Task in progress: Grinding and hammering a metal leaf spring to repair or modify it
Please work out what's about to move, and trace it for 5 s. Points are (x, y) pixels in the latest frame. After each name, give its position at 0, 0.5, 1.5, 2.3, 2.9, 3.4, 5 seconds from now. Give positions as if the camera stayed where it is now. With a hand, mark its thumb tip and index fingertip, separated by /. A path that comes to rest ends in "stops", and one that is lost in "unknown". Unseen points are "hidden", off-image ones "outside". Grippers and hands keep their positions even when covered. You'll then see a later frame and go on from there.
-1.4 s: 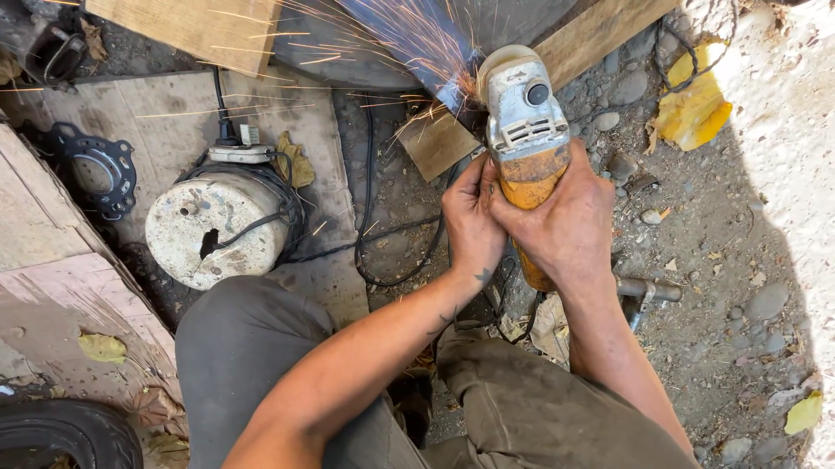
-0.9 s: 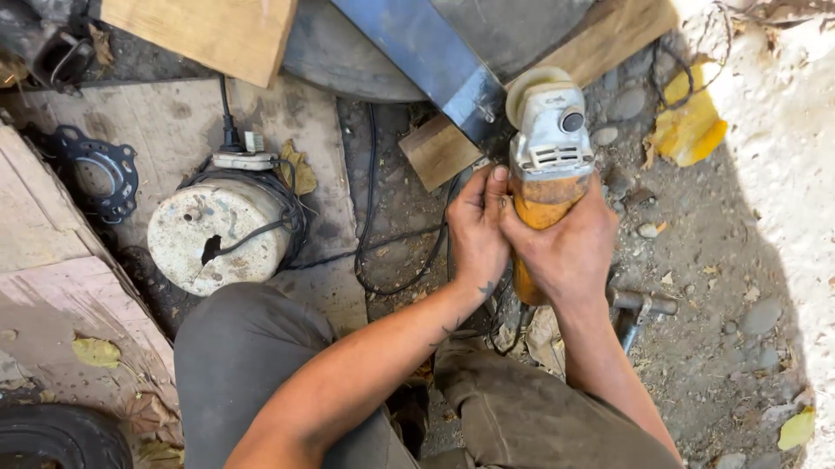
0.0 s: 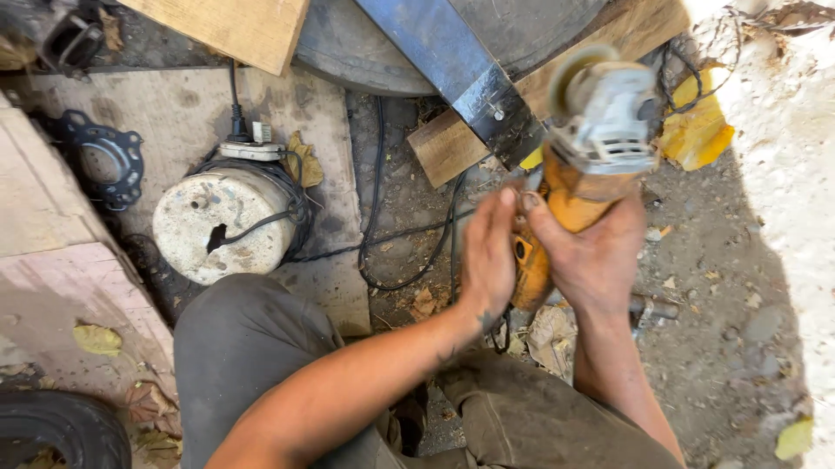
orange angle grinder: (577, 189) hidden outside outside stops
metal leaf spring: (437, 55) (437, 55) (437, 55) (437, 55) outside outside outside
hammer with black grip: (645, 315) hidden hidden (638, 316) outside (597, 267) hidden
left hand: (507, 195)/(524, 183) (395, 368)/(327, 255) outside (97, 109)/(99, 89) outside outside outside
right hand: (531, 205)/(569, 161) (294, 157)/(301, 94) (388, 278)/(373, 269) (625, 340)/(633, 346) outside/(820, 307) (652, 211)/(611, 231) (691, 59)/(741, 49)

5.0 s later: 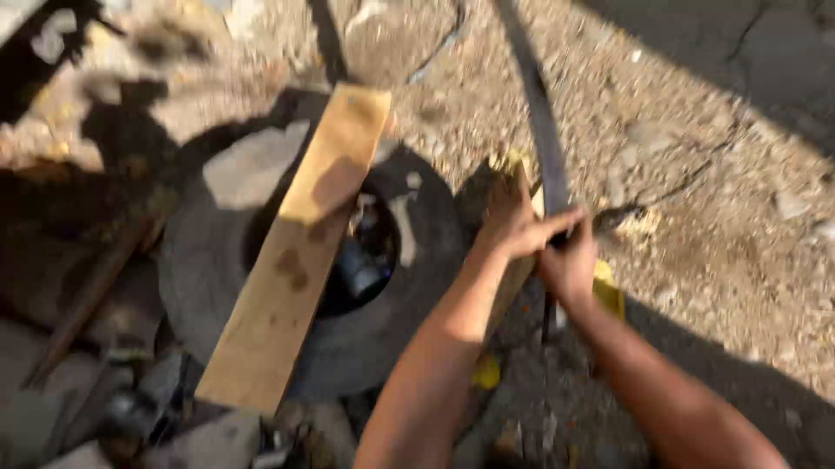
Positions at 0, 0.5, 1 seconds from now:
hammer with black grip: hidden outside (649, 451)
narrow wooden beam: (515, 274) (482, 311) (476, 299)
right hand: (536, 240)/(563, 215) (458, 455)/(432, 426) outside

